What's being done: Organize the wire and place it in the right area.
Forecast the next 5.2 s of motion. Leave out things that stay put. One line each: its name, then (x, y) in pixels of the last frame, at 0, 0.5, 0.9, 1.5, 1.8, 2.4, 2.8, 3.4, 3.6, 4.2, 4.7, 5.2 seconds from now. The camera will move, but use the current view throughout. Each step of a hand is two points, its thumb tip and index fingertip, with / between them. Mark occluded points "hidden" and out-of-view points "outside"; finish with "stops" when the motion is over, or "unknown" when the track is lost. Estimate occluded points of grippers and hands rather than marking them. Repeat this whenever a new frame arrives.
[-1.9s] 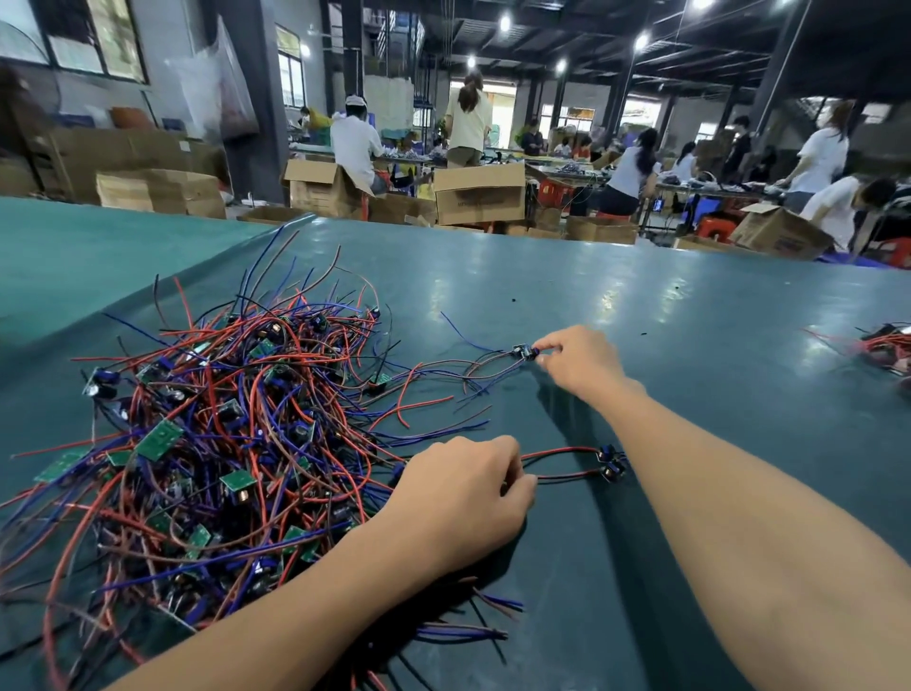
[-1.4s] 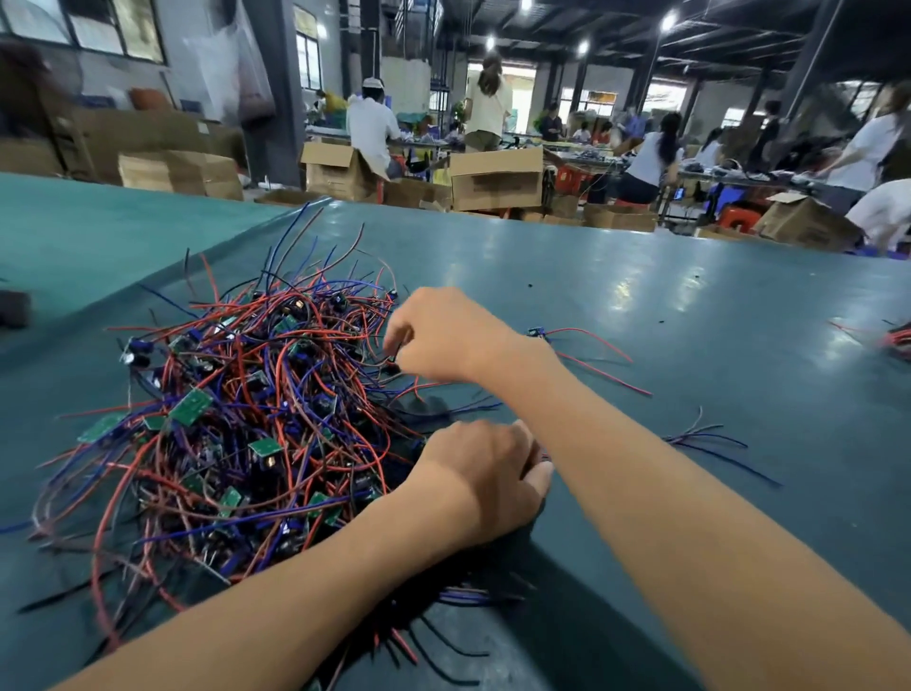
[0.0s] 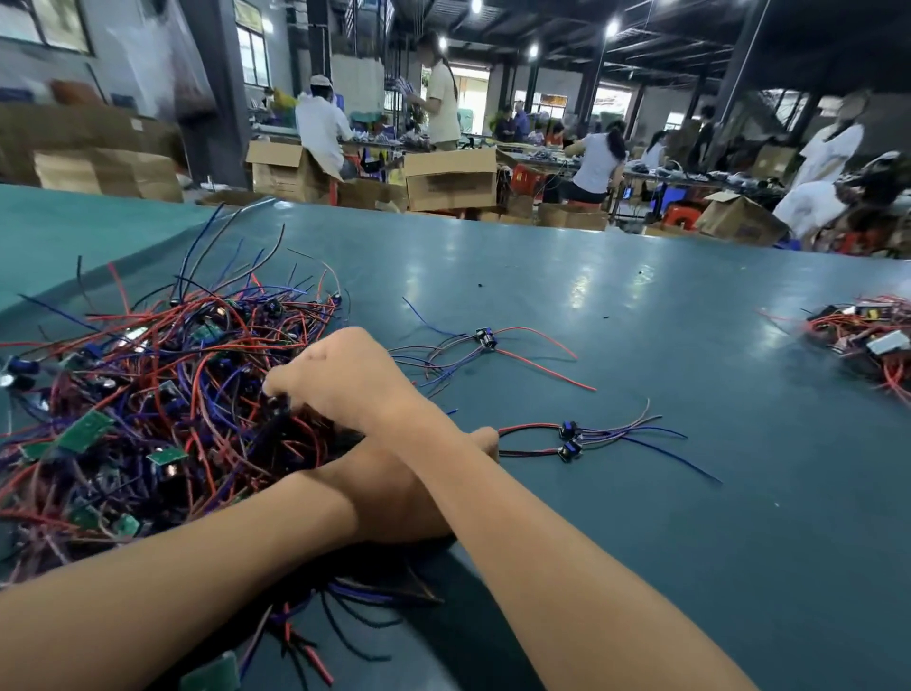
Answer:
small circuit board with wires: (280, 403) (329, 326) (451, 281) (435, 416) (431, 431) (443, 464) (437, 462) (436, 433) (474, 394) (438, 374) (427, 378) (370, 347)
right hand: (267, 382)/(294, 401) (325, 313)/(335, 316) (443, 268)/(423, 274) (430, 409)/(413, 405) (423, 420)/(412, 423) (431, 438)/(418, 458) (427, 440)/(412, 460) (431, 412)/(408, 419) (471, 375)/(457, 375) (449, 382)/(437, 413) (421, 407)/(411, 434) (393, 464)/(400, 494)

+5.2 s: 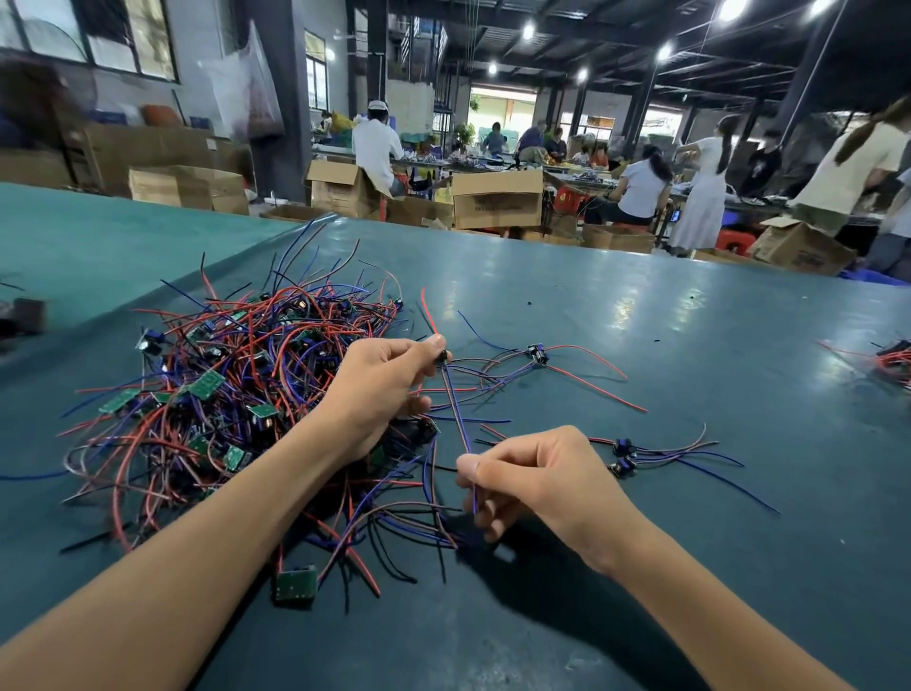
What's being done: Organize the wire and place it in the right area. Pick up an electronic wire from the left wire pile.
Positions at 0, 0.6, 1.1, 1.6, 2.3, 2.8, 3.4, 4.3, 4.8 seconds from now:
small circuit board with wires: (440, 355) (432, 353) (476, 366) (531, 427) (550, 444) (554, 419) (616, 391) (608, 419) (604, 435)
left hand: (441, 333)/(449, 366) (433, 329)/(447, 362) (480, 347)/(501, 377) (526, 439)/(550, 450) (476, 426)/(510, 405) (452, 356)/(504, 380) (436, 332)/(466, 379) (513, 475)/(468, 490) (500, 511)/(427, 488)
right hand: (460, 464)/(465, 492) (459, 453)/(469, 499) (544, 397)/(537, 356) (536, 438)/(524, 379) (566, 426)/(539, 430) (564, 424)/(552, 409) (623, 395)/(610, 387) (519, 354)/(506, 343) (399, 412)/(398, 399)

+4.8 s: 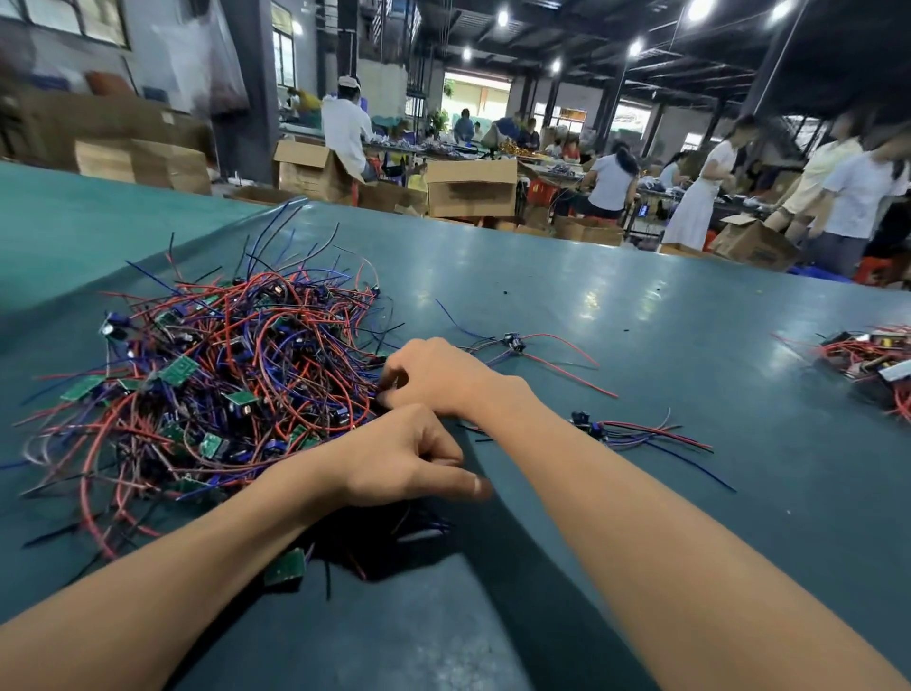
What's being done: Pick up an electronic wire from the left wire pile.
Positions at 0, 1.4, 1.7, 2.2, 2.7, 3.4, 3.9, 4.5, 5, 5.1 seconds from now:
small circuit board with wires: (387, 388) (443, 318) (462, 324) (534, 253) (529, 357) stops
small circuit board with wires: hidden hidden hidden hidden hidden hidden (374, 368) (378, 265) (332, 213) (328, 244)
left hand: (483, 492)/(414, 471) (442, 350)/(461, 351) (452, 358)/(469, 369) (474, 385)/(474, 420) (481, 396)/(476, 431) (486, 451)/(466, 463) (484, 440)/(475, 444) (493, 439)/(479, 449) stops
right hand: (381, 399)/(379, 386) (468, 251)/(468, 251) (447, 334)/(444, 358) (529, 265)/(523, 268) (550, 357)/(539, 326) (338, 341)/(353, 350) (382, 373)/(367, 361) (373, 262)/(381, 282) (327, 221)/(328, 221) (320, 248)/(329, 251)

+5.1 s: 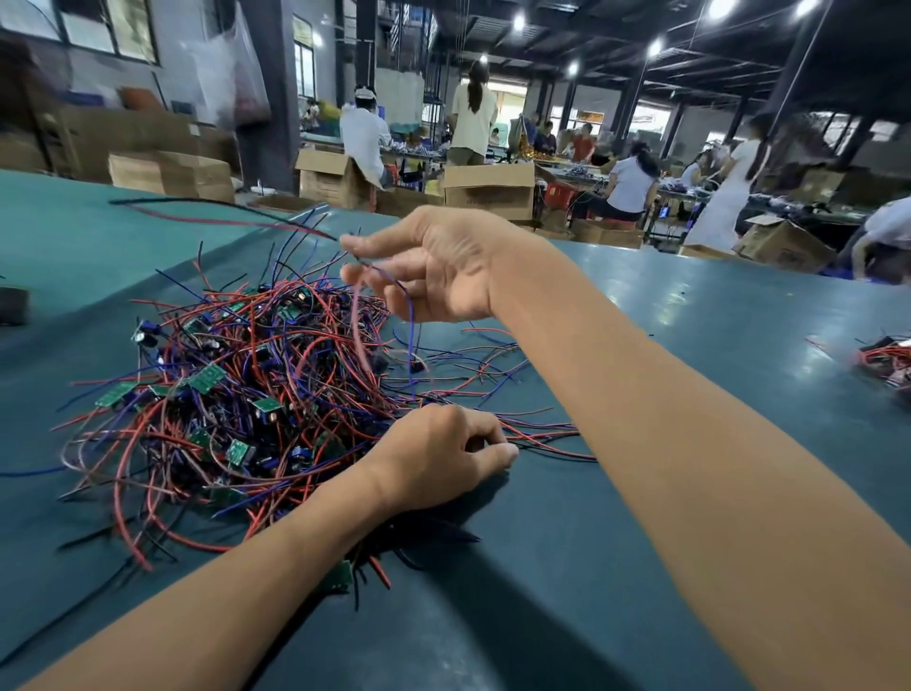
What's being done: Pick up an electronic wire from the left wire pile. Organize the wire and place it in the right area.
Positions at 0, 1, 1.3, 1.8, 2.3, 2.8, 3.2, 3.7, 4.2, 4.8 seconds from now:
small circuit board with wires: (352, 251) (512, 385) (507, 415) (517, 432) (518, 454) (511, 475) (511, 471) (562, 377) (550, 375) (556, 372)
left hand: (514, 444)/(498, 455) (487, 369)/(511, 371) (500, 389)/(516, 397) (510, 405)/(510, 417) (495, 387)/(501, 389) (459, 359)/(467, 355) (424, 319)/(450, 323) (551, 413)/(576, 416) (555, 403)/(558, 442) (568, 454)/(588, 476)
right hand: (344, 255)/(352, 258) (502, 403)/(513, 393) (494, 414)/(475, 428) (506, 404)/(477, 430) (504, 427)/(479, 453) (503, 441)/(474, 468) (500, 438)/(472, 464) (571, 350)/(530, 342) (549, 362)/(512, 385) (541, 391)/(525, 402)

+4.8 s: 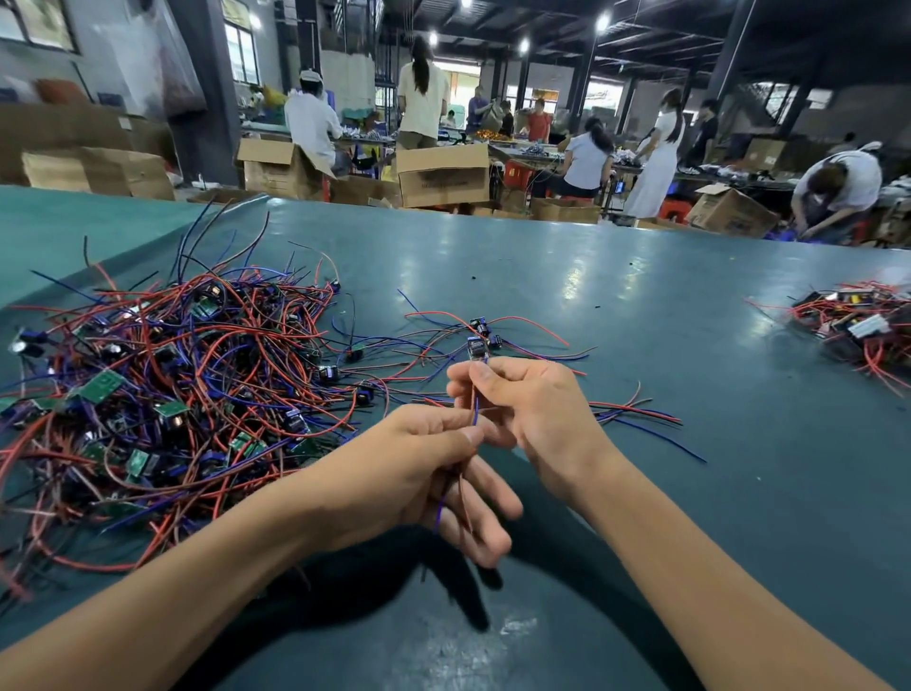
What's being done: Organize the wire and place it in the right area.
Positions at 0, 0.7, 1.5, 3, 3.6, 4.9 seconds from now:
small circuit board with wires: (477, 349) (515, 330) (488, 330) (439, 370) (445, 372) (576, 450)
left hand: (489, 432)/(513, 451) (516, 440)/(492, 492) (466, 373)/(489, 359) (424, 352)/(440, 342) (412, 351)/(410, 356) (441, 421)/(425, 437)
right hand: (468, 370)/(448, 382) (504, 345)/(483, 350) (502, 349)/(502, 371) (436, 390)/(451, 370) (450, 386)/(449, 367) (606, 446)/(616, 440)

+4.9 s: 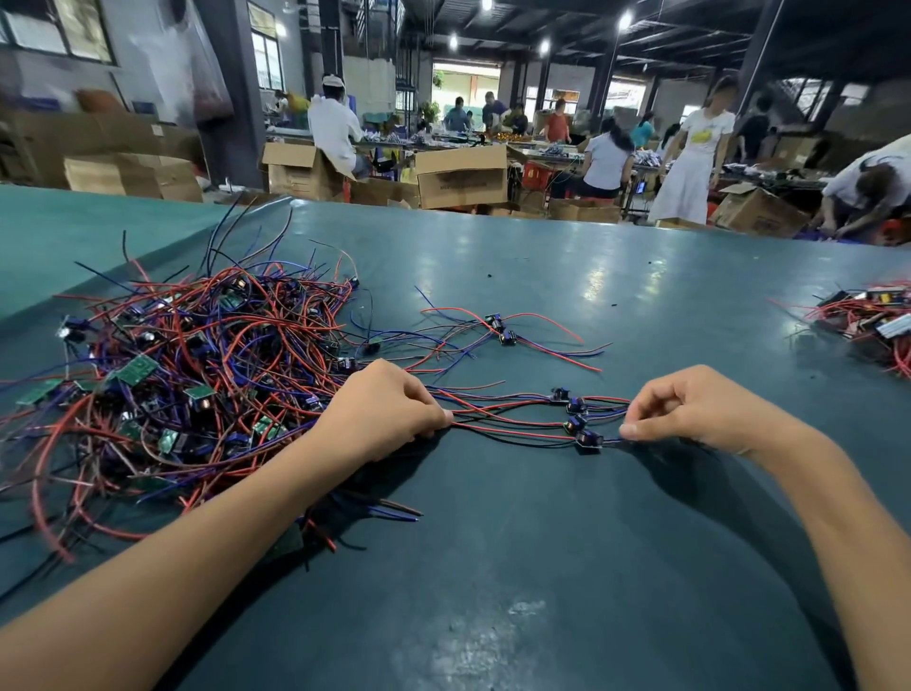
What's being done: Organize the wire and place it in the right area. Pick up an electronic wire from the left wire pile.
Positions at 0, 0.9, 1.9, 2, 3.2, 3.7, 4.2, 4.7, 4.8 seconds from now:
small circuit board with wires: hidden (396, 359) (346, 284) (357, 256) (441, 338) (503, 271) (511, 305) (519, 338) hidden
small circuit board with wires: hidden hidden hidden hidden hidden hidden hidden (375, 325) (378, 300)
left hand: (455, 411)/(439, 427) (316, 334)/(301, 317) (293, 339)/(302, 323) (292, 338)/(303, 321) (411, 335)/(425, 344) (434, 404)/(432, 400) (433, 409)/(426, 398) stops
right hand: (619, 440)/(630, 434) (410, 362)/(393, 354) (341, 279)/(355, 286) (354, 243)/(368, 258) (454, 345)/(429, 339) (508, 261)/(506, 268) (491, 304)/(493, 288) (370, 326)/(375, 322) (376, 299)/(380, 297)

